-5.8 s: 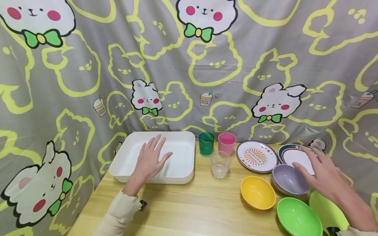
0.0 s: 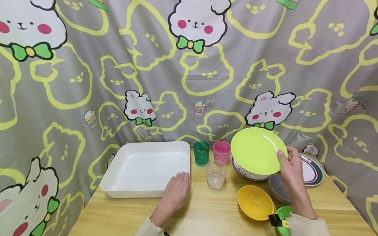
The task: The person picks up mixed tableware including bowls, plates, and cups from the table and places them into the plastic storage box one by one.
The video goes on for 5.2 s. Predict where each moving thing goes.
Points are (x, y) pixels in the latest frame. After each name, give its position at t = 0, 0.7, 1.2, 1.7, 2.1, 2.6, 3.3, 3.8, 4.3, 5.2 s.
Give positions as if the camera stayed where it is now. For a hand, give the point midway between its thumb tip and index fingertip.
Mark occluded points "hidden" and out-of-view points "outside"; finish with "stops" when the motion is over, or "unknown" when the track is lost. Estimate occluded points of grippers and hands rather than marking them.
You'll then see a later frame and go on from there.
lime green plate: (259, 151) (241, 151) (232, 153) (226, 154) (221, 157) (217, 157) (202, 160) (179, 161) (160, 161) (146, 167)
left hand: (189, 183) (190, 182) (190, 179) (199, 156) (201, 152) (197, 154) (183, 155) (159, 158) (140, 160) (126, 167)
right hand: (283, 149) (263, 151) (253, 151) (246, 151) (241, 152) (235, 151) (232, 155) (246, 157) (262, 155) (298, 159)

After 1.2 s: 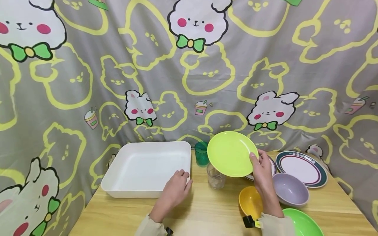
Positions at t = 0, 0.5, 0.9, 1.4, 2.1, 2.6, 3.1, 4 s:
lime green plate: (233, 154) (227, 155) (221, 158) (217, 159) (202, 161) (179, 162) (160, 161) (146, 167)
left hand: (190, 180) (199, 156) (202, 152) (197, 155) (183, 156) (160, 158) (141, 160) (127, 167)
right hand: (255, 152) (248, 152) (242, 153) (237, 152) (233, 156) (248, 159) (263, 156) (301, 160)

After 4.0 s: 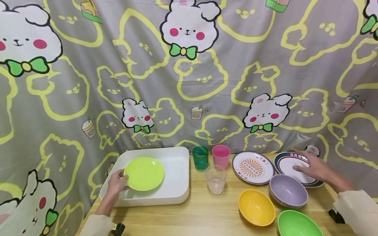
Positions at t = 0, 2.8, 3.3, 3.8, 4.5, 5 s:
white plate with teal and red rim: (298, 169) (313, 158) (309, 151) (302, 150) (277, 148) (259, 148)
left hand: (125, 174) (130, 164) (141, 155) (153, 148) (171, 147) (177, 148)
right hand: (298, 160) (346, 156) (344, 151) (332, 152) (303, 151) (288, 150)

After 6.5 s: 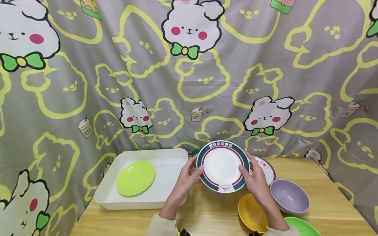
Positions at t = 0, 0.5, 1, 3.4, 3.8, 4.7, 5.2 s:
white plate with teal and red rim: (223, 167) (219, 170) (213, 167) (135, 172) (133, 175) (132, 179) (134, 179)
white plate with orange sunburst pattern: (263, 170) (263, 170) (263, 170) (263, 170) (263, 170) (261, 166) (259, 163)
left hand: (202, 161) (199, 164) (194, 162) (117, 175) (115, 178) (119, 182) (119, 182)
right hand: (244, 160) (239, 162) (236, 162) (266, 169) (267, 173) unknown

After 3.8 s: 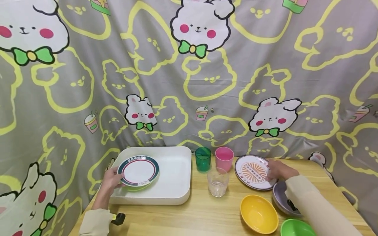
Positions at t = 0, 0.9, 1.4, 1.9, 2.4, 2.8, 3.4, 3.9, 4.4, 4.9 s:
white plate with teal and red rim: (138, 171) (134, 177) (137, 178) stops
white plate with orange sunburst pattern: (256, 172) (264, 169) (269, 167) (284, 166) (295, 161) (297, 156) (289, 152) (276, 148) (261, 153) (240, 159)
left hand: (120, 173) (123, 177) (123, 176) (130, 161) (144, 154) (151, 149) (162, 146) (172, 147) (185, 150) (194, 154)

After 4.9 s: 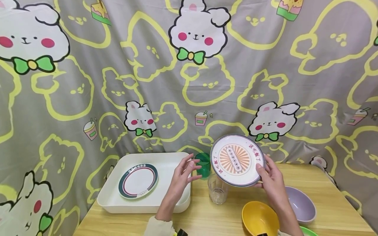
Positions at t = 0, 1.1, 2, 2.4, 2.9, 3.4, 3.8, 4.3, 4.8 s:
white plate with orange sunburst pattern: (237, 161) (220, 173) (201, 167) (181, 165) (157, 169) (143, 174) (140, 177) (137, 179) (137, 180)
left hand: (194, 159) (200, 166) (182, 161) (162, 161) (138, 167) (124, 174) (120, 177) (122, 181) (121, 180)
right hand: (262, 160) (242, 166) (237, 168) (248, 173) (267, 178) (278, 189) (285, 194) (291, 196) (296, 197)

